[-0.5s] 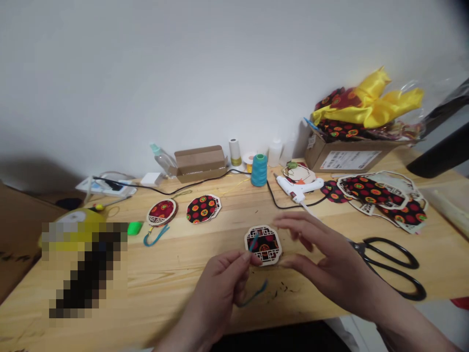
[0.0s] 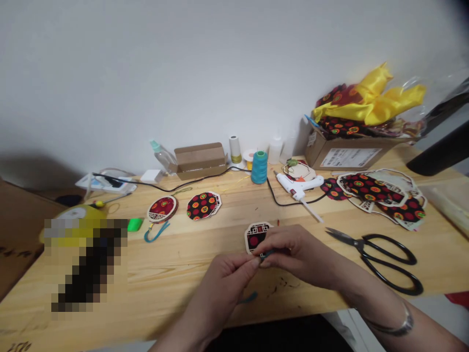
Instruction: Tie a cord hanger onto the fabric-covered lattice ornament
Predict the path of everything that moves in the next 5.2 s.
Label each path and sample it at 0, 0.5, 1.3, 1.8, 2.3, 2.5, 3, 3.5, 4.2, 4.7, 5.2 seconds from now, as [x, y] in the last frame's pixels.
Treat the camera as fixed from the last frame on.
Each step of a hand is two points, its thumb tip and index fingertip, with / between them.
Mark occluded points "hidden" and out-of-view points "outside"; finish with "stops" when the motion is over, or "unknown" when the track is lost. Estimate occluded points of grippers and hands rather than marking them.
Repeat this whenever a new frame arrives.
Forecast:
teal cord: [253, 279] [248, 284] [243, 297] [247, 297] [247, 293] [247, 295] [227, 293] [242, 295] [256, 257] [260, 258] [244, 285]
black scissors: [371, 252] [371, 252] [344, 285] [303, 295] [298, 290] [296, 290] [298, 330] [377, 252] stops
left hand: [262, 257]/[263, 283] [252, 252]/[260, 260] [247, 247]/[255, 253] [248, 256]/[256, 261] [249, 257]/[258, 262] [248, 256]/[256, 261] [220, 239]/[227, 239] [239, 241]/[246, 244] [255, 259]/[262, 277] [258, 261]/[265, 267] [243, 253]/[251, 259]
right hand: [263, 262]/[255, 263] [305, 204]/[293, 193] [339, 309]/[316, 271] [293, 310]/[290, 319] [283, 301]/[283, 307] [281, 292]/[288, 305] outside/[310, 335] [378, 259]/[389, 257] [258, 251]/[264, 263] [264, 240]/[268, 254] [276, 238]/[273, 242]

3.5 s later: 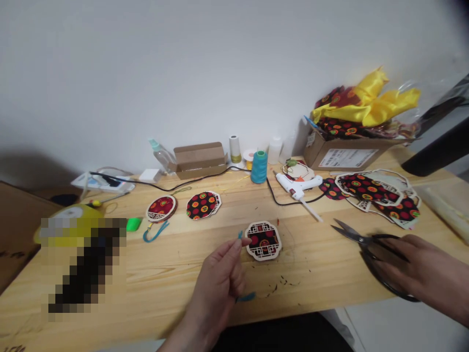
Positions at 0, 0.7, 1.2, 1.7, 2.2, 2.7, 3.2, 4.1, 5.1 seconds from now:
teal cord: [243, 293] [257, 255] [261, 257] [245, 284] [244, 284] [240, 284] [237, 286] [246, 278] [247, 270]
left hand: [240, 240]/[246, 243] [256, 257]/[263, 276] [259, 260]/[266, 266] [244, 252]/[251, 258] [244, 250]/[250, 253] [243, 247]/[249, 247] [235, 242]/[243, 242] [247, 245]/[253, 247] [248, 246]/[260, 252]
right hand: [375, 257]/[385, 255] [259, 249]/[266, 261] [265, 239]/[269, 252] [276, 238]/[273, 241] [276, 239]/[274, 242] [282, 227]/[283, 235] [282, 222]/[281, 229] [264, 273]/[258, 286] [270, 238]/[260, 235]

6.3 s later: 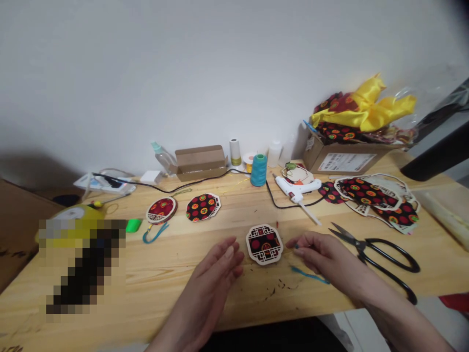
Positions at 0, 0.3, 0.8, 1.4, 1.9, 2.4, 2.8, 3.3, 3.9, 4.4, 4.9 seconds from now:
teal cord: [304, 273] [309, 275] [299, 254] [275, 253] [290, 214] [254, 272] [243, 247] [245, 291] [248, 302] [251, 307] [250, 307]
black scissors: [374, 253] [374, 253] [374, 253] [374, 253] [374, 253] [374, 253] [374, 253] [374, 253] [374, 253] [369, 252] [373, 276]
fabric-backed octagonal lattice ornament: [264, 244] [258, 241] [248, 223] stops
left hand: [231, 248]/[237, 239] [231, 244]/[237, 236] [229, 228]/[226, 214] [274, 254]/[283, 265] [248, 251]/[259, 258] [256, 252]/[262, 266] [249, 245]/[252, 253] [251, 246]/[254, 254] [245, 248]/[250, 255] [249, 249]/[255, 258] [251, 246]/[258, 255]
right hand: [294, 248]/[304, 259] [285, 246]/[292, 257] [269, 221]/[277, 228] [275, 219]/[279, 225] [297, 185]/[301, 194] [250, 331]/[248, 346] outside outside [366, 257]/[353, 242] [377, 260]/[367, 243] [356, 271]/[363, 248]

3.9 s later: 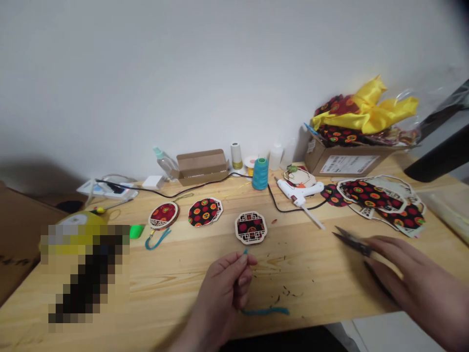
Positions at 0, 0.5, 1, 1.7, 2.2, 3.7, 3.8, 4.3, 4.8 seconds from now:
teal cord: [253, 311] [256, 316] [256, 316] [260, 309] [261, 305] [253, 273] [255, 279] [257, 293] [262, 290]
black scissors: [370, 254] [377, 258] [383, 286] [306, 281] [301, 276] [364, 261] stops
left hand: [249, 254]/[254, 261] [253, 255]/[260, 264] [255, 252]/[262, 261] [261, 254]/[265, 265] [262, 257]/[269, 267] [229, 248]/[253, 233] unknown
right hand: [373, 262]/[360, 246] [385, 265]/[373, 247] [364, 277]/[370, 253] [297, 303]/[306, 297] [296, 288]/[298, 300] [253, 273]/[244, 258] [253, 268]/[247, 264] [265, 255]/[266, 264] [263, 258]/[269, 271]

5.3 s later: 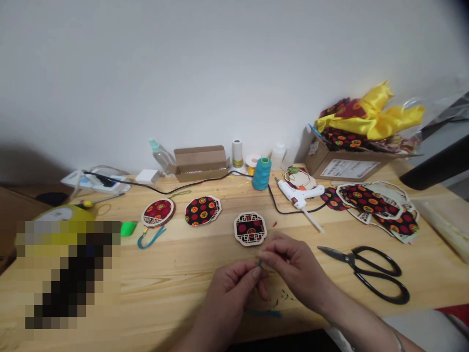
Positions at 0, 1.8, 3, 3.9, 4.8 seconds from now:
teal cord: [255, 293] hidden [275, 277] [246, 290] [251, 305]
small gold cord cap: hidden hidden [241, 264] [267, 247] [262, 257]
right hand: [263, 248]/[262, 258] [295, 130]/[298, 137] [260, 265]/[256, 271] [269, 251]/[270, 256] [281, 259]/[268, 262]

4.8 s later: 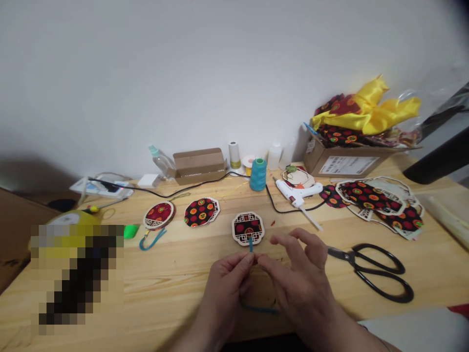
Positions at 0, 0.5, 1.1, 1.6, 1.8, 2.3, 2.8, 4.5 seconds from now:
teal cord: [245, 303] [244, 303] [244, 303] [244, 301] [246, 302] [246, 300] [257, 298] hidden
left hand: [257, 254]/[264, 262] [254, 251]/[264, 253] [253, 250]/[264, 254] [252, 250]/[265, 251] [253, 250]/[266, 250] [255, 250]/[265, 255] [266, 261]/[274, 274] [254, 266]/[263, 269]
right hand: [274, 257]/[261, 261] [264, 264]/[263, 275] [265, 259]/[265, 271] [262, 264]/[261, 276] [262, 264]/[262, 277] [260, 262]/[258, 260] [260, 258]/[264, 265] unknown

